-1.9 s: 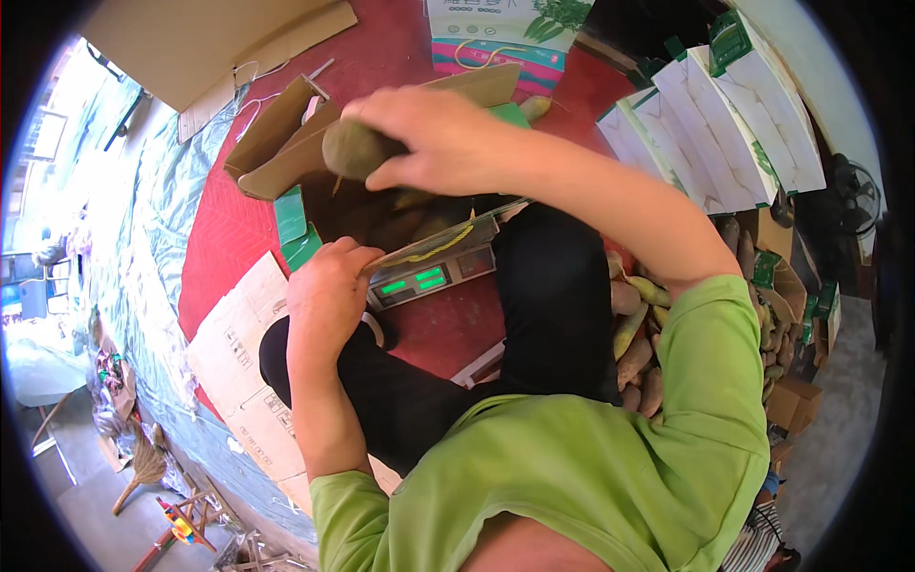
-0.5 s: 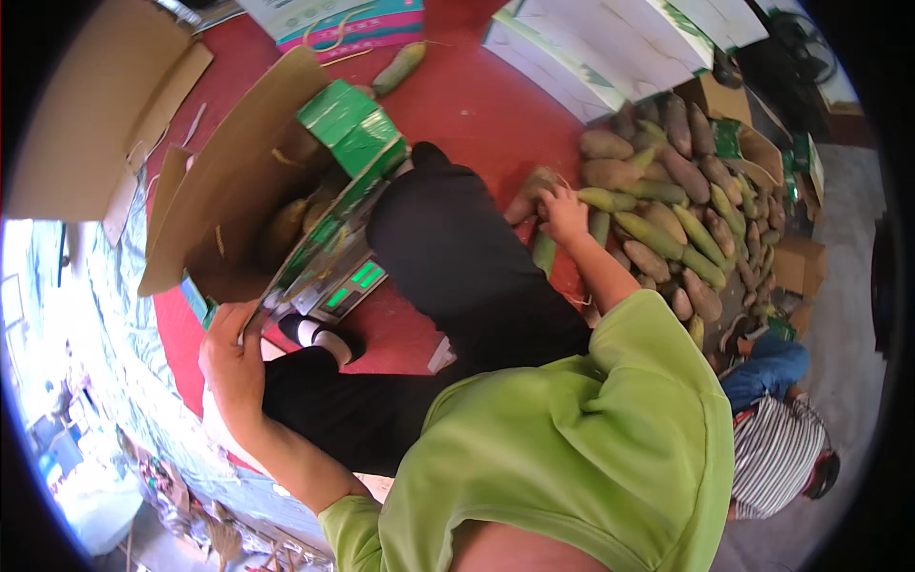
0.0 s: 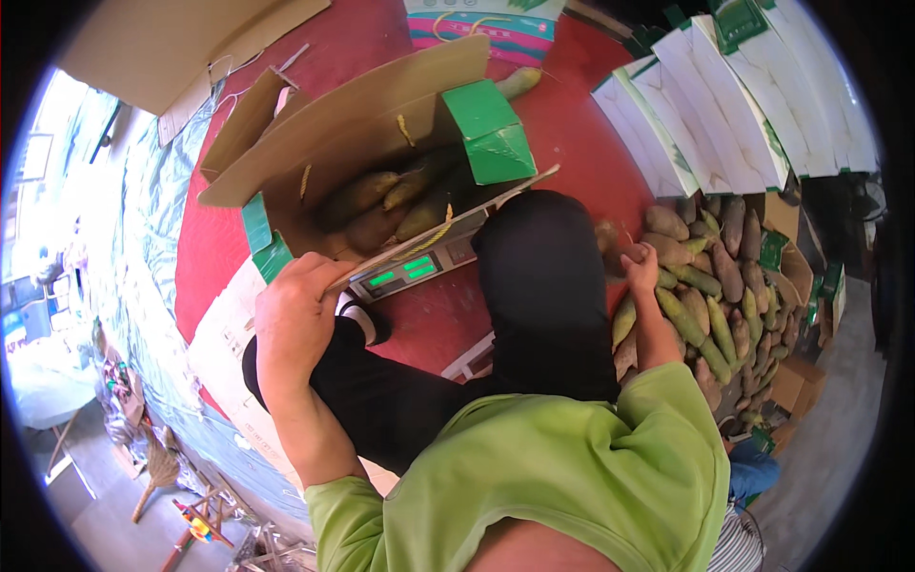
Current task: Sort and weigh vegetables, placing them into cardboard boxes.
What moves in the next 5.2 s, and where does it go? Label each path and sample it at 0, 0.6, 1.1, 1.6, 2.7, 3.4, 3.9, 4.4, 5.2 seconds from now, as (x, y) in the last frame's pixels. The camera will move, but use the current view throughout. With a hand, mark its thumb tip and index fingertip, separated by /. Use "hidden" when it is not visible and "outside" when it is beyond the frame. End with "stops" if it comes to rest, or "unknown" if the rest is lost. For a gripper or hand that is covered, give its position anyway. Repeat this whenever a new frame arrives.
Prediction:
green and white cardboard gift box: (383, 179) (372, 189) (372, 188) (389, 176) (387, 178) (370, 187) (360, 194) (387, 192) (403, 183)
long reddish-brown radish: (612, 246) (612, 89) (363, 157) hidden (413, 213) stops
plump brown radish: hidden hidden hidden (604, 238) (579, 220) (595, 63) (342, 178) (352, 213) (352, 213)
left hand: (338, 282)/(347, 268) (338, 278)/(347, 268) (337, 279)/(347, 265) (331, 282)/(342, 265) (330, 290)/(341, 271) (339, 284)/(348, 268) (335, 279)/(346, 260) (337, 275)/(346, 260) (336, 275)/(337, 248)
right hand: (619, 259)/(635, 238) (671, 95)/(677, 63) (378, 173)/(343, 126) (520, 90)/(511, 57) (558, 238)/(576, 236) (613, 124)/(621, 56) (396, 169)/(338, 133) (565, 105)/(563, 59) (569, 294)/(591, 286)

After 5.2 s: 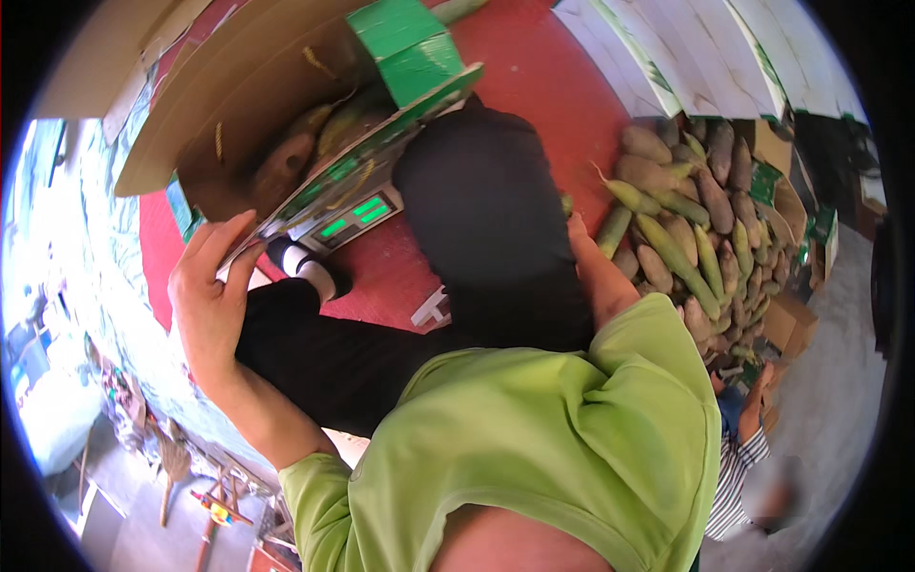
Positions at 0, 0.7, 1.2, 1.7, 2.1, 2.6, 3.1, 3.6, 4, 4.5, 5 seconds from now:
green and white cardboard gift box: (307, 129) (253, 152) (234, 170) (239, 185) (273, 170) (271, 170) (263, 175) (241, 232) (220, 271) (223, 279) (196, 232)
long green radish: (566, 207) (575, 115) outside (327, 101) stops
tapered green radish with thin root: (631, 196) (631, 196) (631, 196) (631, 196) (631, 196) (632, 196) (633, 196) (634, 168) (622, 102) (572, 24) (580, 104)
left hand: (249, 249)/(245, 219) (259, 255)/(253, 232) (253, 254)/(247, 228) (244, 253)/(236, 225) (232, 257)/(222, 226) (236, 250)/(219, 217) (242, 249)/(227, 216) (242, 241)/(227, 209) (230, 251)/(205, 225) (229, 260)/(209, 231) (237, 261)/(212, 233)
right hand: (542, 222)/(566, 211) (553, 142)/(572, 105) unknown

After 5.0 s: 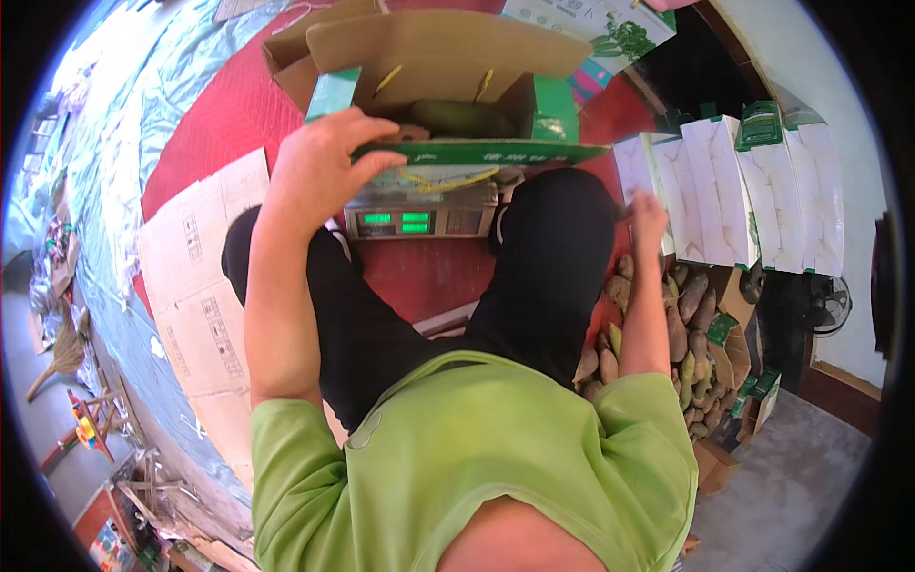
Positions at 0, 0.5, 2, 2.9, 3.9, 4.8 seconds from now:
green and white cardboard gift box: (446, 107) (444, 95) (175, 285) (296, 390) hidden hidden
green and white cardboard gift box: (818, 197) (818, 197) (818, 197) (818, 197) (818, 197) (803, 137)
tapered green radish with thin root: (623, 213) hidden hidden hidden (567, 198) (567, 198)
left hand: (392, 158)/(389, 126) (393, 157)/(386, 154) (169, 371)/(168, 372) (253, 271)/(255, 265) (406, 172)/(406, 167) (392, 177)/(393, 172)
right hand: (636, 190)/(629, 193) (614, 148)/(615, 146) (202, 213)/(204, 203) (369, 99)/(364, 92) (790, 253)/(802, 277) (799, 170)/(807, 175)

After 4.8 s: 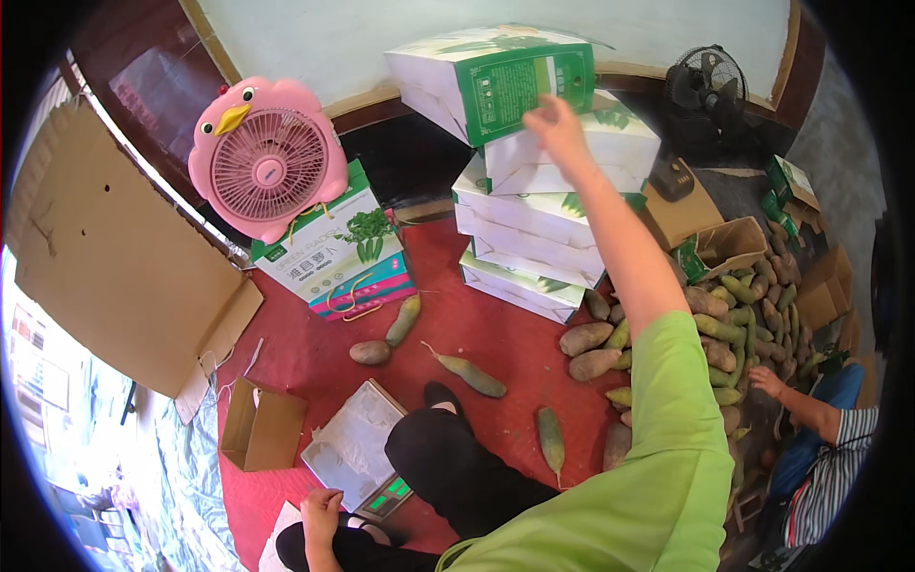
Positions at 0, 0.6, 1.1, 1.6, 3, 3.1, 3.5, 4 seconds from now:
green and white cardboard gift box: (493, 83) (489, 82) (447, 196) (236, 401) (306, 451) (307, 452) (313, 455) (312, 462)
left hand: (338, 498)/(337, 494) (345, 499)/(344, 497) (331, 496)/(329, 493) (239, 488)/(213, 469) (302, 515)/(300, 508) (303, 517)/(302, 509) (303, 524)/(303, 511) (304, 529)/(307, 510)
right hand: (521, 118)/(536, 96) (552, 85)/(557, 86) (490, 159)/(501, 118) (257, 380)/(230, 358) (459, 378)/(456, 369) (462, 375)/(459, 365) (404, 360)/(398, 345) (382, 359)/(371, 346)

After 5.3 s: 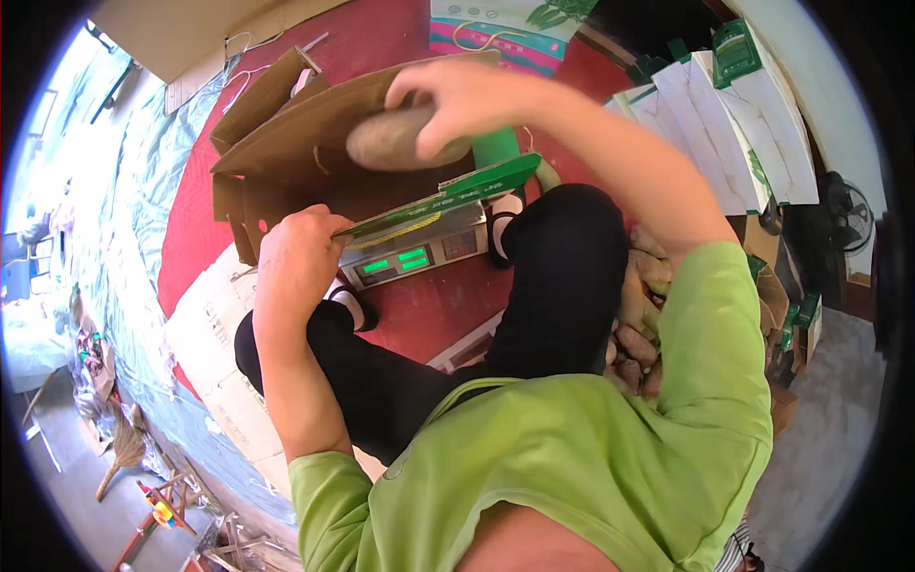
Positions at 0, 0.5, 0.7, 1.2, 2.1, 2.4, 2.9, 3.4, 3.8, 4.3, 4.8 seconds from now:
green and white cardboard gift box: (375, 164) (382, 165) (395, 157) (399, 154) (387, 161) (379, 167) (380, 168) (388, 165) (405, 169) stops
tapered green radish with thin root: (546, 174) (546, 174) (546, 174) (546, 174) (554, 167) (598, 93) (403, 109) (388, 175) hidden hidden hidden
right hand: (438, 144)/(405, 99) (403, 157)/(377, 137) (502, 61)/(488, 43) (559, 215)/(575, 199) (562, 193)/(554, 198) (608, 159)/(603, 139) (459, 146)/(452, 112) (421, 184)/(420, 159) (541, 113)/(530, 96) (573, 298)/(579, 300) (565, 297)/(585, 293)

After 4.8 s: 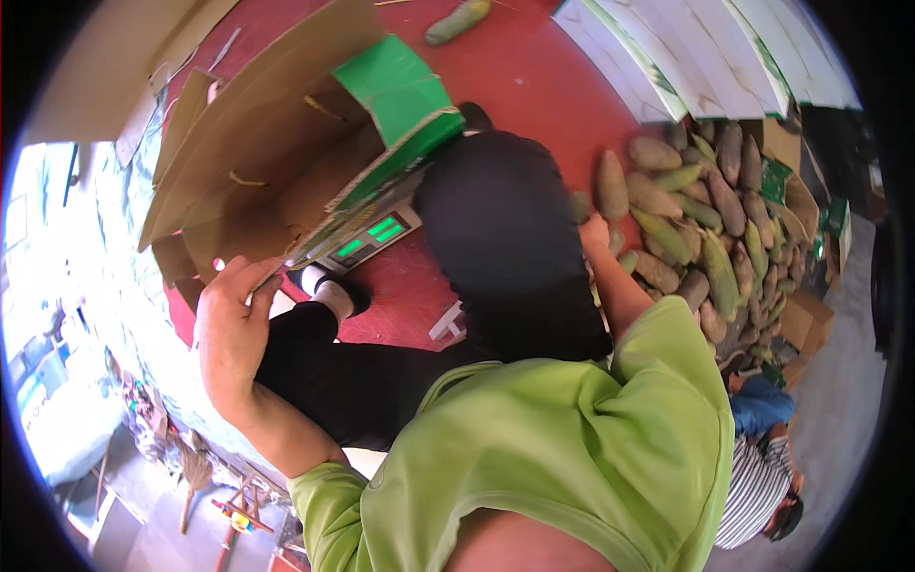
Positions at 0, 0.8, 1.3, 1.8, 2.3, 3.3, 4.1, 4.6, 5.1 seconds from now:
green and white cardboard gift box: (300, 164) (279, 175) (270, 199) (271, 194) (298, 169) (286, 172) (279, 188) (265, 208) (285, 168)
dark green radish: (579, 209) (567, 100) (211, 58) (313, 193) (313, 193) (313, 193) (313, 193) hidden hidden
thick green-brown radish: hidden hidden hidden hidden hidden hidden outside (266, 228) hidden
left hand: (271, 282)/(271, 261) (279, 290)/(284, 268) (281, 286)/(287, 264) (279, 285)/(284, 262) (265, 284)/(266, 265) (271, 289)/(275, 265) (278, 287)/(281, 264) (265, 299)/(265, 269) (254, 289)/(251, 260)
right hand: (569, 227)/(591, 218) (559, 127)/(574, 88) (195, 93)/outside (258, 212)/(224, 169) (580, 117)/(582, 98) (607, 265)/(622, 266) unknown

